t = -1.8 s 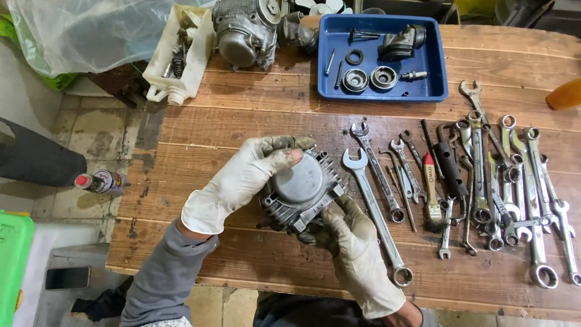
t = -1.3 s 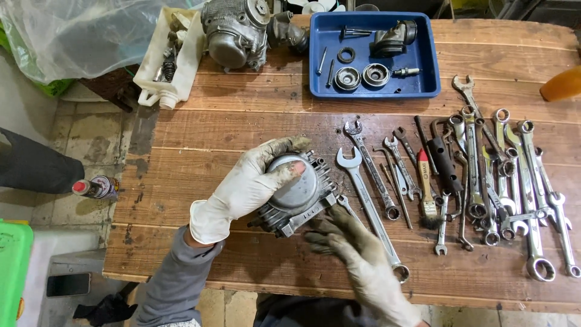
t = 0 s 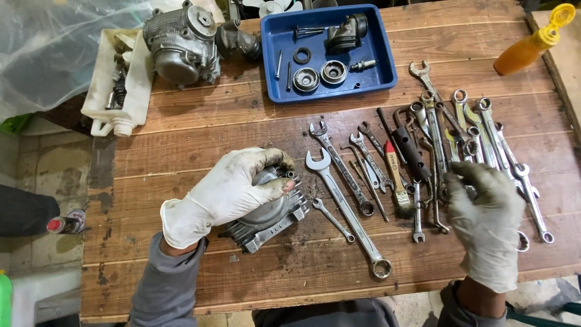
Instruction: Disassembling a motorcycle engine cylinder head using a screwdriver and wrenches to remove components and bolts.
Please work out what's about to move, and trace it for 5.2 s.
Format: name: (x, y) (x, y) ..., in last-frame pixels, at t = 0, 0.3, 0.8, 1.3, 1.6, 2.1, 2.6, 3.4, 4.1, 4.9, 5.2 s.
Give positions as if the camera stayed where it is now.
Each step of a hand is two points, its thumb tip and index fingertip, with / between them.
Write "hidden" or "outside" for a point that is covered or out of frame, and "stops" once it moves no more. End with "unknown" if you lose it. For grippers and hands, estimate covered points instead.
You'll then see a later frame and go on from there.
long L-shaped hex key: (360, 168) (360, 168) (360, 168) (360, 168) (360, 168) (360, 168) (363, 176) (350, 200) (333, 210) (322, 213) (314, 218)
small paintbrush with red-tipped handle: (397, 179) (397, 179) (397, 179) (384, 181) (386, 186) (388, 177) (391, 178) (394, 197) stops
left hand: (292, 185)/(293, 171) (292, 185)/(292, 173) (293, 183)/(294, 172) (300, 182)/(299, 171) (300, 182)/(299, 171) (292, 167)/(295, 167) (288, 166)/(293, 168) (285, 169)/(299, 168) stops
right hand: (448, 176)/(452, 165) (433, 186)/(441, 174) (410, 207)/(417, 192) (388, 199)/(397, 187) (410, 176)/(427, 156) (381, 226)/(383, 203) (368, 219)/(386, 202) (377, 241)/(379, 215) (356, 242)/(354, 223) (345, 252)/(346, 234) (329, 263)/(333, 238)

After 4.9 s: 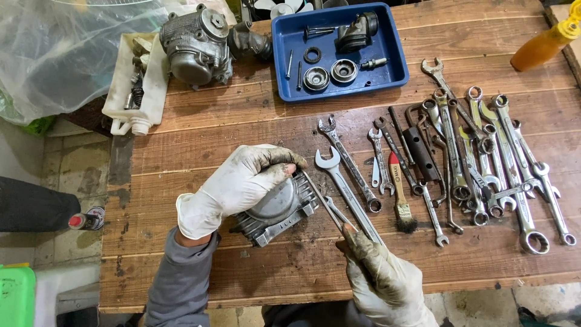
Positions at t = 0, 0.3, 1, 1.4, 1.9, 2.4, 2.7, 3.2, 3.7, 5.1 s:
finned metal cylinder head with round cover: (274, 202) (272, 202) (274, 202) (274, 202) (271, 201) (274, 198) (270, 204) (285, 188) (269, 203) (273, 199)
long L-shaped hex key: (327, 207) (318, 211) (343, 180) (336, 133) (286, 105) (260, 95) (207, 133) (195, 233) (297, 214) (229, 126)
left hand: (294, 169)/(304, 165) (293, 169)/(304, 169) (296, 169)/(305, 167) (296, 168)/(299, 169) (297, 168)/(307, 166) (283, 155)/(291, 148) (273, 148)/(288, 142) (279, 155)/(304, 162) (273, 162)/(302, 167) (265, 152)/(273, 140)
right hand: (353, 250)/(353, 230) (336, 260)/(340, 234) (387, 192)/(375, 179) (365, 115)/(370, 103) (277, 108)/(277, 71) (258, 107)/(246, 80) (225, 143)/(206, 125) (220, 223)/(213, 213) (314, 270)/(306, 250) (236, 142)/(229, 125)

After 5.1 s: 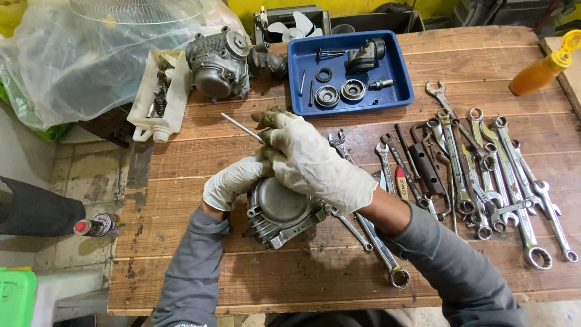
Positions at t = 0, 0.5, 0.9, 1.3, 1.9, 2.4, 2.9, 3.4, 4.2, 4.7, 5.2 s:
finned metal cylinder head with round cover: (284, 207) (278, 219) (286, 194) (285, 206) (282, 206) stops
long L-shaped hex key: (254, 134) (228, 157) (304, 187) (334, 223) (341, 158) (349, 154) (383, 131) (358, 146) (357, 160) (363, 167) (347, 168)
left hand: (278, 162)/(286, 152) (279, 162)/(298, 155) (290, 163)/(317, 177) (286, 182)/(313, 176) (285, 181)/(314, 173) (295, 184)/(316, 169) (295, 160)/(315, 139) (314, 173)/(324, 161) (320, 181)/(327, 169) (319, 183)/(328, 169) (327, 180)/(327, 169)
right hand: (255, 150)/(250, 135) (245, 169)/(249, 178) (247, 257)/(244, 226) (342, 271)/(340, 213) (347, 146)/(342, 128) (355, 147)/(348, 143) (353, 156)/(354, 128) (323, 165)/(325, 166) (349, 169)/(373, 132) (325, 182)/(344, 159) (321, 177)/(338, 166)

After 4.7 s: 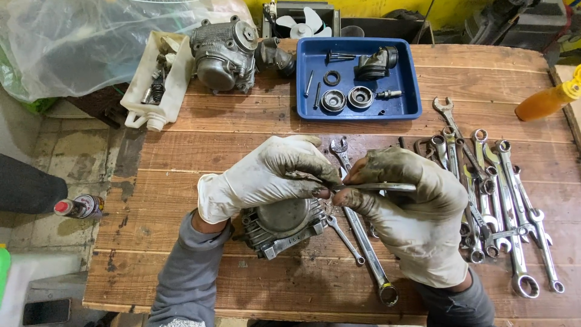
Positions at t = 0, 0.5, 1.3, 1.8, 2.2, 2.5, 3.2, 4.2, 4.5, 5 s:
long L-shaped hex key: (374, 186) (358, 186) (362, 184) (367, 179) (349, 192) (351, 195) (352, 185) (359, 199) (353, 189) (362, 187)
left hand: (326, 197)/(335, 183) (335, 196)/(335, 182) (340, 192)/(339, 181) (341, 199)/(341, 180) (341, 209)/(339, 189) (336, 200)/(337, 188) (338, 206)/(336, 188) (335, 200)/(342, 184) (339, 201)/(335, 191) (333, 194)/(339, 185)
right hand: (333, 198)/(356, 176) (330, 193)/(350, 184) (343, 218)/(373, 145) (368, 168)/(390, 156) (353, 194)/(357, 189) (344, 229)/(354, 182) (377, 193)/(384, 169) (366, 211)/(366, 178) (359, 212)/(395, 173) (412, 174)/(382, 151)

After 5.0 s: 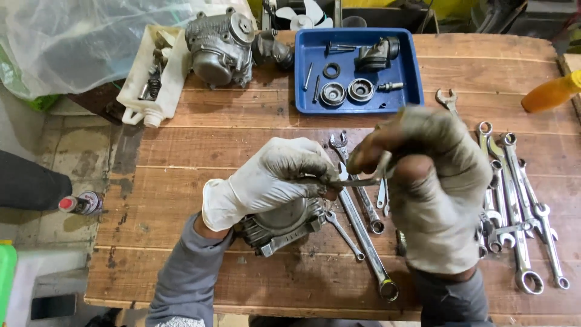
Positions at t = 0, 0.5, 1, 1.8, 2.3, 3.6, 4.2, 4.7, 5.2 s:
long L-shaped hex key: (360, 183) (343, 185) (352, 178) (362, 176) (357, 182) (365, 182) (363, 177) (368, 187) (353, 180)
left hand: (331, 190)/(338, 181) (330, 203)/(343, 181) (327, 185)/(332, 179) (338, 191)/(334, 188) (331, 193)/(330, 182) (328, 189)/(329, 181) (329, 189)/(334, 179) (333, 191)/(343, 147) (332, 186)/(336, 111)
right hand: (411, 170)/(380, 145) (377, 183)/(373, 178) (317, 196)/(343, 170) (511, 204)/(490, 193) (317, 196)/(341, 181) (317, 197)/(341, 179) (321, 189)/(345, 175) (328, 194)/(346, 178) (323, 193)/(342, 168)

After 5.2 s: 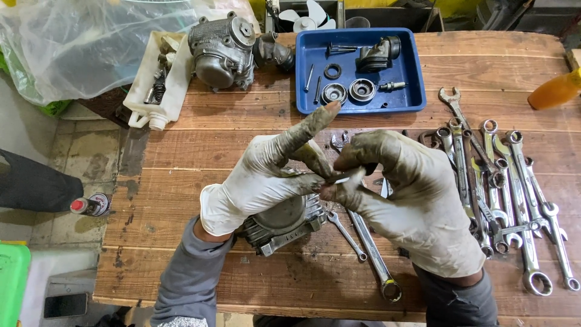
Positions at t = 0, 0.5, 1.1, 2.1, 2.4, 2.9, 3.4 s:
long L-shaped hex key: (347, 179) (349, 177) (351, 171) (368, 182) (415, 181) (530, 169) (515, 170)
left hand: (328, 185)/(330, 111) (328, 184)/(331, 114) (324, 188)/(339, 127) (330, 189)/(345, 150) (330, 177)/(350, 152) (312, 105)/(325, 81) (318, 95)/(320, 89)
right hand: (318, 191)/(335, 167) (318, 196)/(331, 160) (321, 193)/(333, 164) (323, 187)/(343, 160) (368, 171)/(377, 178) (487, 164)/(532, 142) (478, 168)/(534, 136)

